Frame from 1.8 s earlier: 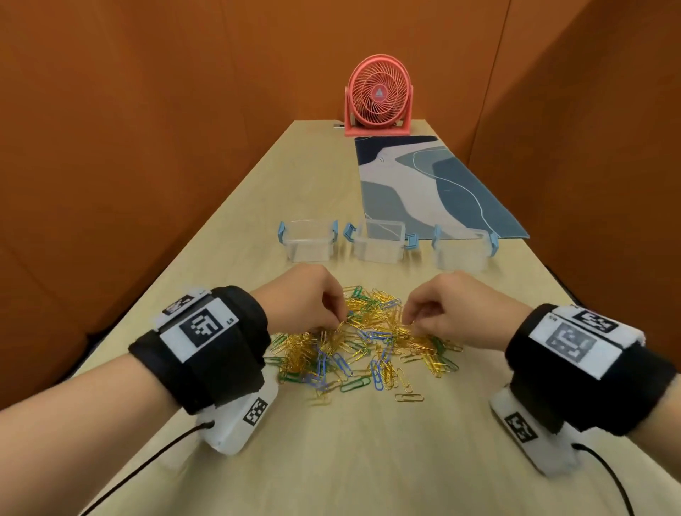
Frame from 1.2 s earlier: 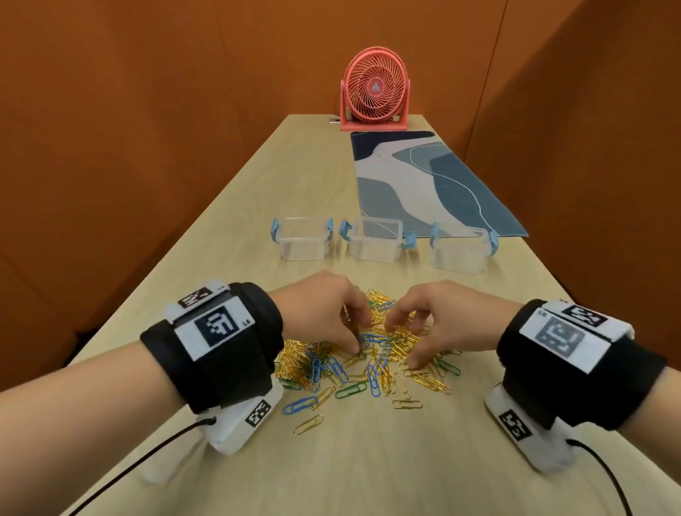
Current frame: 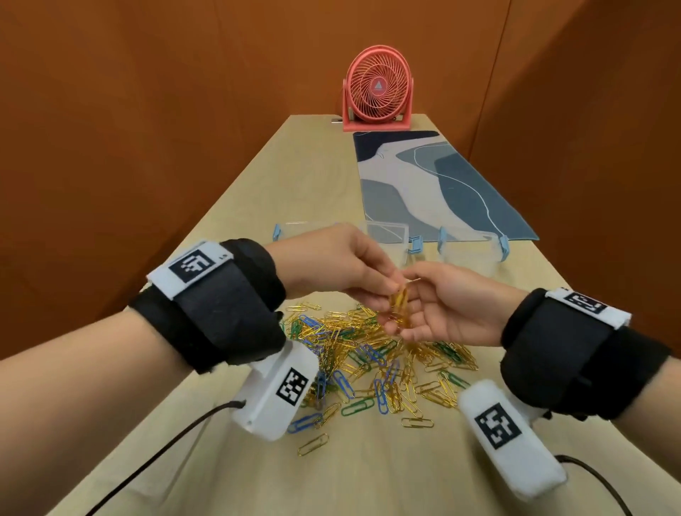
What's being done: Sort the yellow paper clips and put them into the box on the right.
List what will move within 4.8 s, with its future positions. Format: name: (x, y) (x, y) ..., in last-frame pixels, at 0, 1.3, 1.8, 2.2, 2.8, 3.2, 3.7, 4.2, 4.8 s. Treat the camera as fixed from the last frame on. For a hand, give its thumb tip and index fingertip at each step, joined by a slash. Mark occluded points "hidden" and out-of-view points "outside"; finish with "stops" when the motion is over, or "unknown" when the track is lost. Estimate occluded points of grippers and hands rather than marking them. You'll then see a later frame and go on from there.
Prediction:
first bunch of yellow paper clips: (400, 304) (429, 311) (423, 312) (418, 313) (411, 315) (425, 305) (445, 317) (424, 322) (480, 224)
left hand: (393, 288)/(404, 285) (340, 287)/(350, 290) (387, 334)/(348, 326) (368, 333)/(345, 342) (385, 289)/(371, 301) (403, 267)/(418, 267) (378, 338)/(388, 334) (408, 295)/(417, 290) (379, 334)/(383, 328)
right hand: (394, 274)/(377, 303) (418, 293)/(428, 301) (399, 327)/(399, 333) (378, 338)/(379, 324) (389, 274)/(382, 298) (406, 276)/(400, 292) (429, 301)/(415, 310) (411, 284)/(389, 311) (469, 208)/(466, 218)

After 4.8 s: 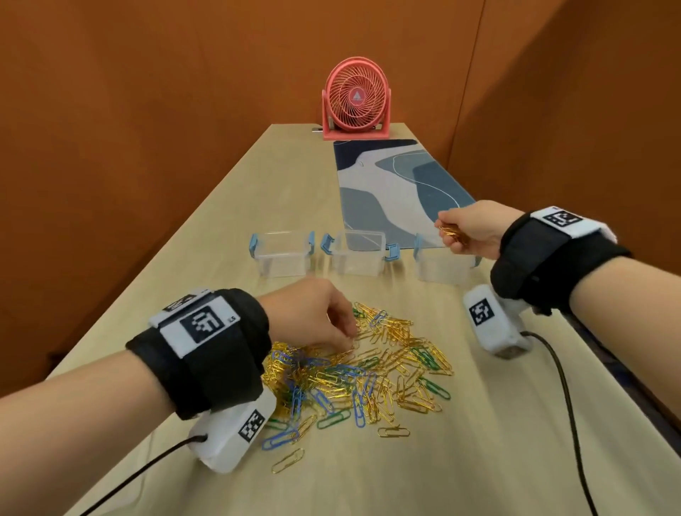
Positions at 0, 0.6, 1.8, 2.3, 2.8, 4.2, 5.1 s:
first bunch of yellow paper clips: (452, 231) hidden hidden hidden hidden hidden (439, 273)
blue paper clip: hidden hidden (382, 318) (382, 317) (409, 300) hidden (413, 314)
left hand: (355, 344)/(360, 337) (354, 349)/(360, 343) (352, 316)/(358, 310) (358, 315)/(356, 304) (381, 323)/(380, 306) (378, 305)/(377, 305) (413, 350)/(406, 323)
right hand: (442, 216)/(439, 226) (405, 287)/(405, 283) (427, 323)/(411, 319) (384, 315)/(370, 309) (410, 300)/(405, 299) (402, 297)/(398, 310) (444, 384)/(441, 354)

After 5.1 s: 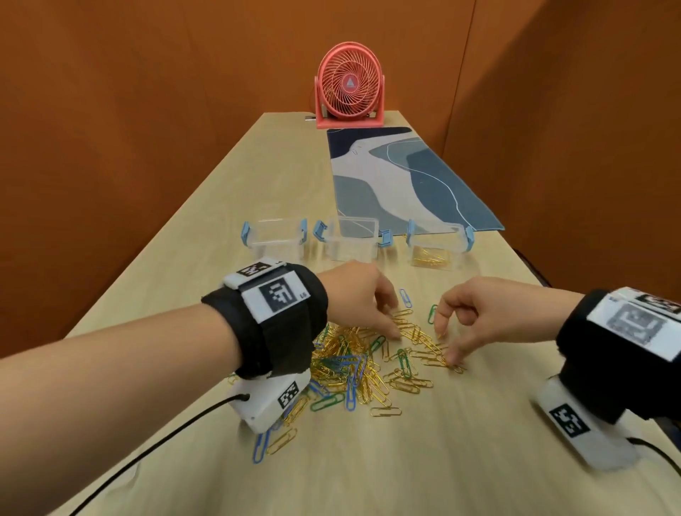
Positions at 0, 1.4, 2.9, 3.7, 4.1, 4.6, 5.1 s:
second bunch of yellow paper clips: hidden hidden hidden (412, 379) (403, 366) (399, 369) (432, 349)
left hand: (405, 333)/(399, 307) (407, 330)/(416, 334) (455, 281)/(468, 272) (424, 354)/(438, 336) (400, 402)/(408, 344) (413, 414)/(400, 370) (394, 356)/(399, 354)
right hand: (435, 365)/(433, 336) (452, 324)/(454, 342) (516, 311)/(492, 284) (502, 395)/(479, 334) (404, 416)/(390, 331) (403, 374)/(390, 353) (430, 358)/(423, 347)

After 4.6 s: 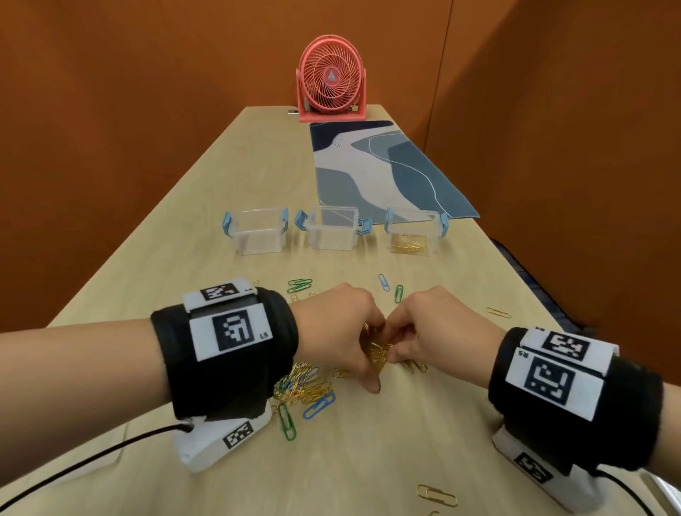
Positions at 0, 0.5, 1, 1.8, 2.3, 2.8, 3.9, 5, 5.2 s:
second bunch of yellow paper clips: (377, 347) (407, 327) (427, 205) hidden hidden hidden hidden hidden hidden
small bunch of yellow paper clips: hidden (375, 338) (405, 200) hidden hidden hidden hidden hidden hidden
small yellow paper clip: (498, 312) hidden hidden (499, 313) (427, 332) hidden hidden hidden hidden
left hand: (389, 387)/(378, 349) (372, 335)/(378, 333) (402, 211)/(400, 209) (374, 244)/(382, 243) (356, 272)/(363, 283) (353, 320)/(364, 308) (295, 379)/(290, 357) (263, 319)/(293, 321) (281, 331)/(306, 340)
right hand: (380, 352)/(368, 333) (405, 335)/(398, 325) (418, 210)/(420, 205) (503, 314)/(503, 299) (434, 341)/(428, 325) (395, 393)/(376, 345) (423, 417)/(415, 365) (343, 338)/(332, 343) (364, 307)/(349, 313)

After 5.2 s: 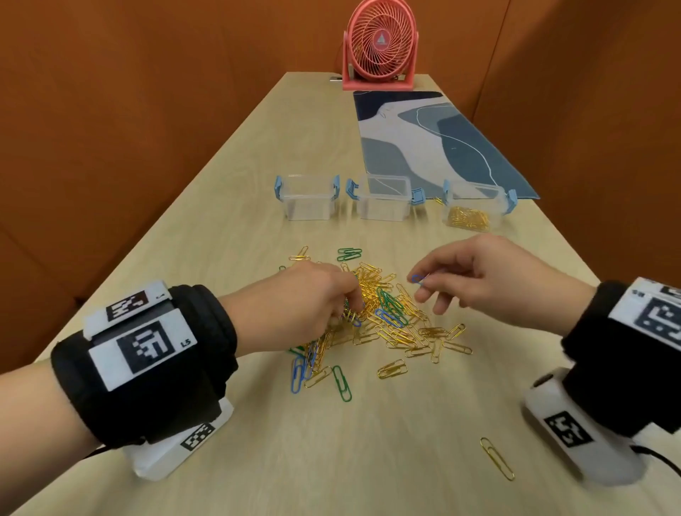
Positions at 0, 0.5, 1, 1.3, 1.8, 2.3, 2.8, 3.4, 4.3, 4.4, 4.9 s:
third bunch of yellow paper clips: hidden hidden hidden hidden hidden hidden hidden hidden (378, 298) (378, 298) (390, 307)
green paper clip: (390, 303) (390, 305) (391, 288) (406, 251) (432, 245) stops
left hand: (337, 296)/(360, 307) (353, 316)/(349, 315) (350, 302)/(352, 304) (361, 288)/(366, 287) (397, 292)/(391, 290) (325, 259)/(321, 266) (353, 310)/(349, 296) (338, 275)/(337, 286) (355, 298)/(349, 305) (354, 286)/(351, 294) (399, 332)/(393, 285)
right hand: (424, 279)/(408, 284) (387, 317)/(378, 297) (404, 286)/(384, 286) (423, 249)/(405, 247) (428, 357)/(423, 326) (340, 305)/(344, 295) (359, 292)/(353, 295) (375, 275)/(372, 276) (376, 275)/(368, 274) (383, 257)/(377, 254) (402, 365)/(385, 286)

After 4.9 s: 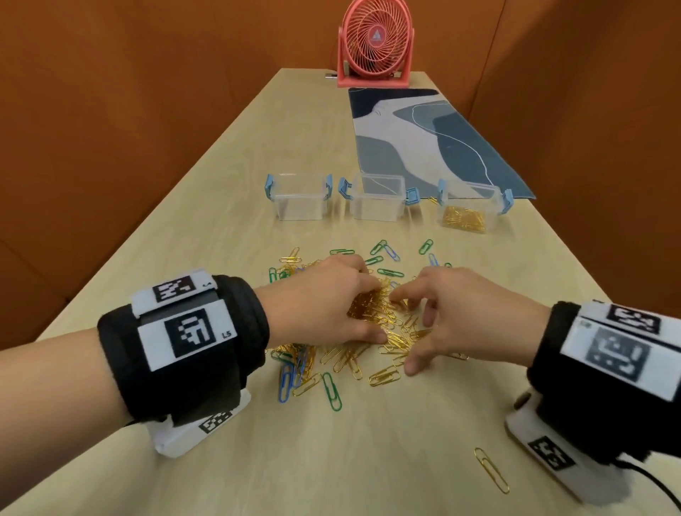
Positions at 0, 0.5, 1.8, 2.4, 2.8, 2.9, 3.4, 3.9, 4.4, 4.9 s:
third bunch of yellow paper clips: (383, 311) (382, 310) (478, 178) hidden hidden hidden hidden hidden hidden hidden
large yellow paper clip: (492, 470) (492, 470) (492, 470) (492, 470) (492, 470) (492, 470) (492, 470) (492, 470) (469, 441) hidden
left hand: (392, 337)/(386, 288) (371, 305)/(375, 309) (483, 174)/(477, 174) (427, 232)/(438, 235) (395, 276)/(409, 281) (379, 282)/(391, 283) (406, 328)/(407, 313) (390, 343)/(395, 344) (442, 428)/(455, 438) (387, 345)/(383, 281)
right hand: (395, 371)/(378, 289) (380, 320)/(375, 302) (479, 189)/(482, 186) (520, 236)/(516, 240) (462, 294)/(447, 289) (450, 309)/(431, 297) (432, 373)/(432, 343) (429, 404)/(437, 393) (456, 360)/(443, 344) (396, 359)/(393, 304)

